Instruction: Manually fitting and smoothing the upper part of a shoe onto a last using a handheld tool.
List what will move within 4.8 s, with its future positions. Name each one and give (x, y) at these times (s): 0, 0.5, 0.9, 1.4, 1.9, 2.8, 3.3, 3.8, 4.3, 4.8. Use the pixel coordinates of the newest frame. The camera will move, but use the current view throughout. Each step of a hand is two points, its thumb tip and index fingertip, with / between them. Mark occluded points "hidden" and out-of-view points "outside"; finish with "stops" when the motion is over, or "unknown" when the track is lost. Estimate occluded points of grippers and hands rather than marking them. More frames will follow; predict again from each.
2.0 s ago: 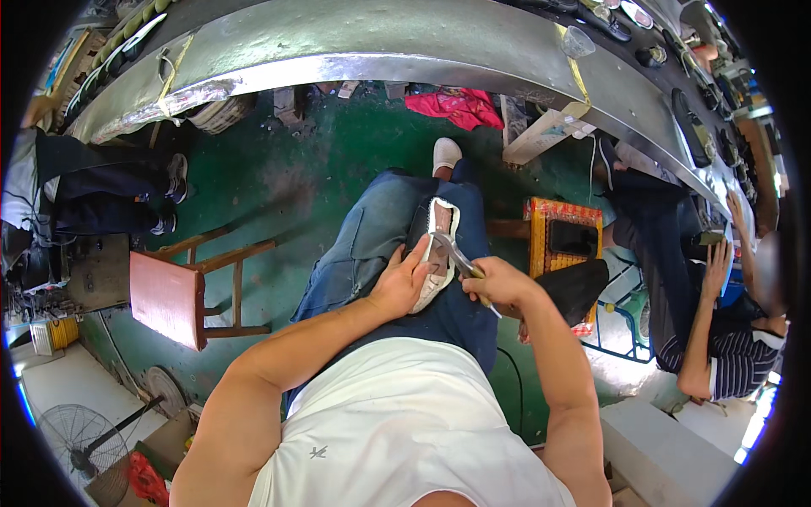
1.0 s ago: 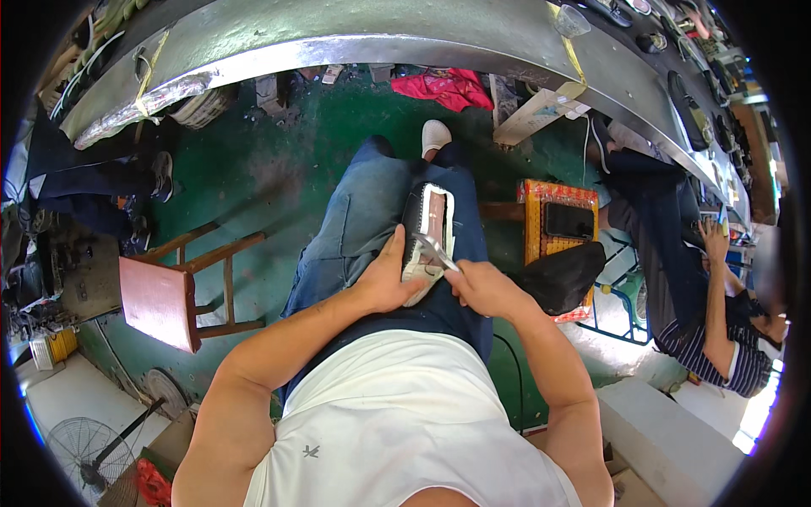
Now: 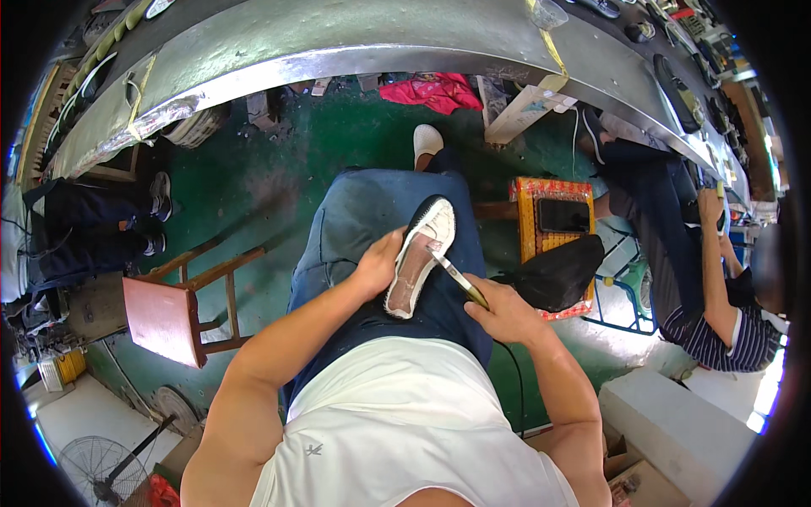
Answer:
metal lasting pliers: (457, 278) (439, 265) (443, 266) (466, 268) (448, 231) (477, 267) (485, 238) (604, 57) (592, 50) (596, 55)
black loafer on a last: (421, 256) (422, 259) (423, 250) (428, 250) (424, 252) (412, 234) (371, 66) outside outside outside
left hand: (397, 231)/(408, 228) (395, 252)/(400, 238) (417, 249)/(404, 221) (424, 254)/(429, 224) (421, 259)/(399, 223) (389, 254)/(395, 213) (334, 51)/(402, 58) outside/(442, 5) outside outside
right hand: (469, 304)/(468, 284) (460, 292)/(470, 280) (446, 296)/(447, 291) (463, 277)/(458, 285) (451, 252)/(458, 269) (477, 279)/(463, 290) (486, 259)/(486, 267) (600, 71)/(613, 68) stops

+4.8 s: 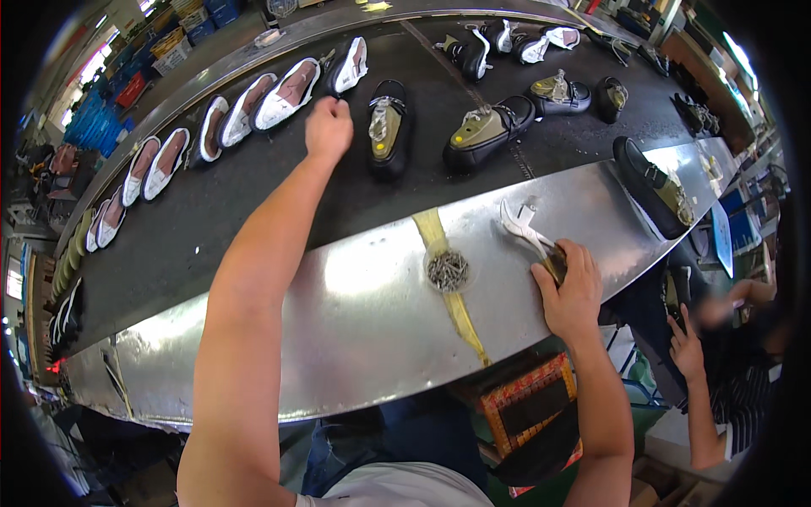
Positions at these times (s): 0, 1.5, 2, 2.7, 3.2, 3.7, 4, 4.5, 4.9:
metal lasting pliers: (532, 237) (455, 459) outside (382, 504) (370, 498) (420, 504) outside outside (409, 496)
black loafer on a last: (347, 63) (391, 489) (366, 506) (368, 501) (371, 498) (389, 486) (404, 480) (397, 471) (399, 466)
left hand: (344, 100)/(330, 102) (404, 486)/(385, 457) outside/(341, 486) (345, 501)/(340, 482) (345, 496)/(340, 474) outside/(365, 479) outside/(376, 480) (357, 485)/(373, 469) (365, 483)/(373, 469)
right hand: (539, 270)/(559, 244) (455, 481)/(455, 472) outside outside outside outside outside outside outside/(428, 496)

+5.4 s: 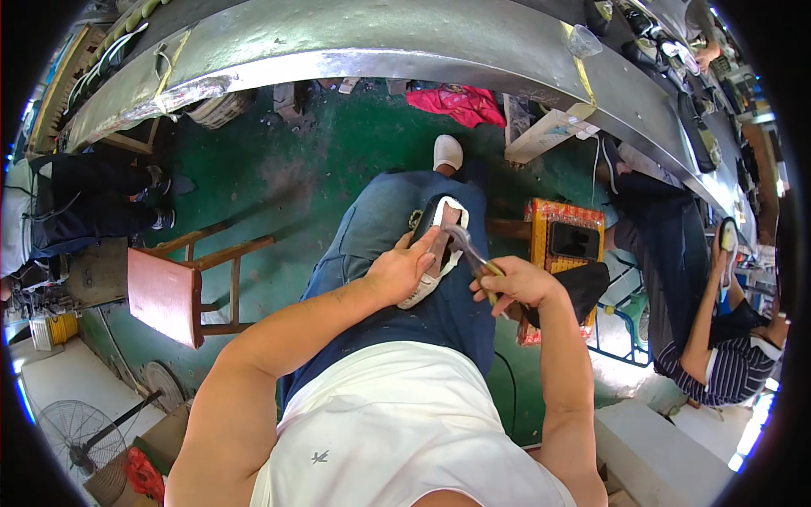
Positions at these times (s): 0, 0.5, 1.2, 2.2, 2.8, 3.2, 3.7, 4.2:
metal lasting pliers: (473, 256) (458, 239) (491, 268) (455, 273) (465, 254) (464, 280) (470, 239) (460, 263)
black loafer on a last: (432, 251) (428, 253) (432, 228) (433, 259) (436, 252) stops
left hand: (428, 257)/(433, 227) (417, 268)/(405, 243) (400, 269)/(407, 216) (418, 258)/(407, 231) (431, 256)/(416, 218) (435, 257)/(439, 221) (440, 263)/(438, 226) (428, 288)/(415, 232)
right hand: (479, 277)/(475, 279) (464, 253)/(469, 273) (493, 283)/(479, 295) (468, 302)/(475, 289) (474, 282)/(479, 279) (463, 290)/(455, 291) (471, 239)/(470, 260) (468, 286)/(476, 287)

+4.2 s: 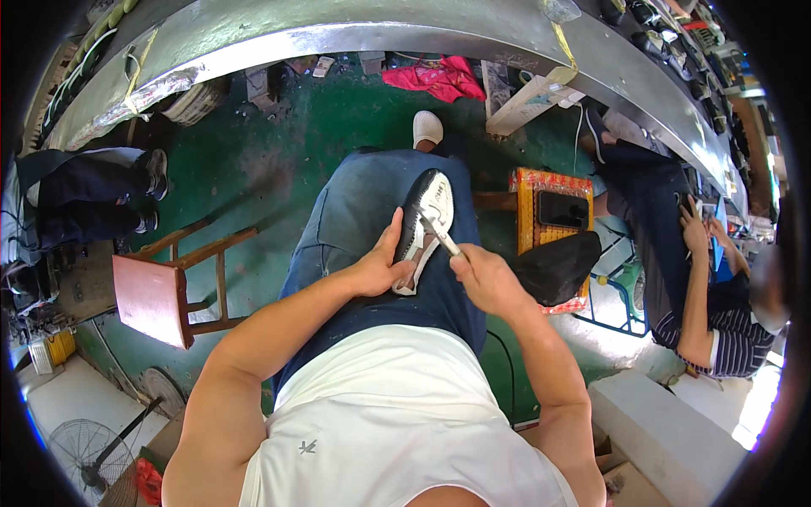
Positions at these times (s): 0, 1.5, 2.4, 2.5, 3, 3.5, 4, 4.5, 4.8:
metal lasting pliers: (444, 237) (453, 233) (458, 180) (457, 172) (501, 183) (461, 178) (435, 202) (471, 229) (472, 241)
black loafer on a last: (423, 232) outside outside outside outside stops
black loafer on a last: hidden outside outside outside outside outside (340, 86) (406, 244) (400, 211)
left hand: (413, 266)/(395, 209) outside/(433, 7) outside outside outside outside (315, 140)/(317, 108) (436, 216)/(413, 183) (407, 199)/(398, 140)
right hand: (453, 261)/(462, 261) (454, 248)/(461, 257) (471, 188)/(473, 210) (471, 178)/(471, 201) (467, 157)/(462, 175) (460, 166)/(453, 187) (444, 209)/(432, 231) (467, 243)/(454, 250) (459, 274)/(459, 263)

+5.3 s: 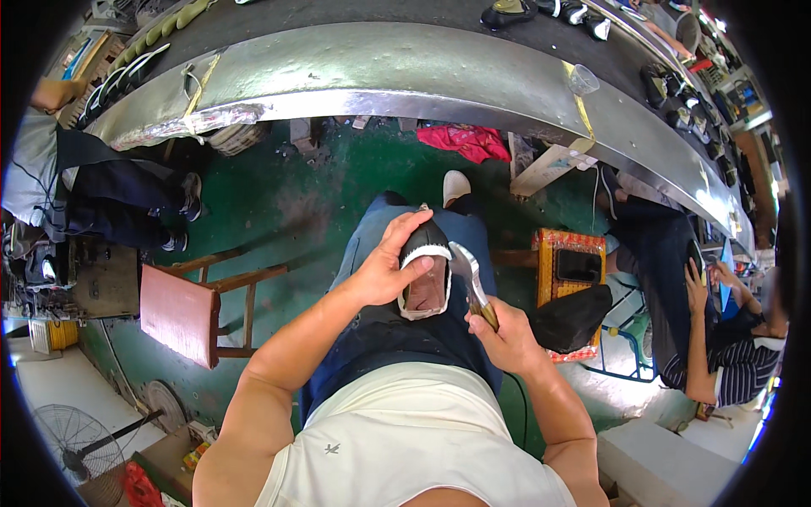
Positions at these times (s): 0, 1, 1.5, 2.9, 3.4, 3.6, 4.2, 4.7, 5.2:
metal lasting pliers: (475, 285) (472, 254) (484, 248) (464, 277) (495, 273) (482, 235) (461, 277) (507, 291) (494, 300)
black loafer on a last: (424, 269) (427, 265) (447, 266) (453, 263) (451, 263) (450, 263) (450, 266) (457, 249) (450, 285)
left hand: (428, 265)/(424, 211) (423, 255)/(414, 206) (424, 284)/(433, 237) (428, 266)/(423, 252) (443, 277)/(451, 250) (443, 277)/(453, 251) (438, 294)/(419, 249) (421, 283)/(428, 227) (466, 274)/(461, 253)
right hand: (473, 319)/(475, 308) (458, 283)/(469, 270) (465, 278)/(469, 272) (477, 302)/(484, 282) (500, 290)/(499, 297) (482, 265)/(490, 271) (473, 296)/(479, 306) (509, 303)/(497, 314) (497, 332)/(495, 323)

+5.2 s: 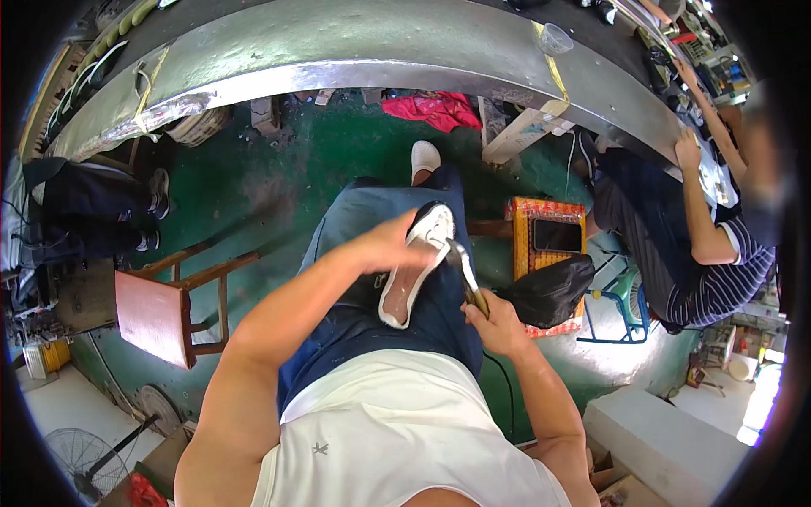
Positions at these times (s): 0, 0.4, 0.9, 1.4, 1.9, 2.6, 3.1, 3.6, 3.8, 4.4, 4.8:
metal lasting pliers: (468, 276) (448, 278) (440, 278) (437, 272) (455, 283) (437, 259) (444, 274) (466, 276) (468, 276) (599, 70) (596, 74)
black loafer on a last: (416, 265) (426, 267) (420, 260) (422, 258) (421, 259) (423, 261) (423, 258) (413, 129) (398, 92) (395, 17) outside
left hand: (434, 251)/(428, 228) (402, 281)/(404, 270) (414, 258)/(406, 232) (414, 263)/(401, 225) (416, 262)/(424, 230) (418, 276)/(397, 232) (411, 292)/(399, 244) (359, 134)/(422, 143) (353, 81)/(425, 92) (357, 3)/(407, 20) outside
right hand: (472, 311)/(470, 301) (470, 307)/(477, 291) (442, 307)/(447, 297) (436, 297)/(442, 291) (459, 302)/(451, 306) (446, 276)/(457, 278) (446, 296)/(451, 301) (468, 282)/(454, 291) (464, 284)/(460, 294) (597, 89)/(609, 93) (596, 89)/(610, 90)

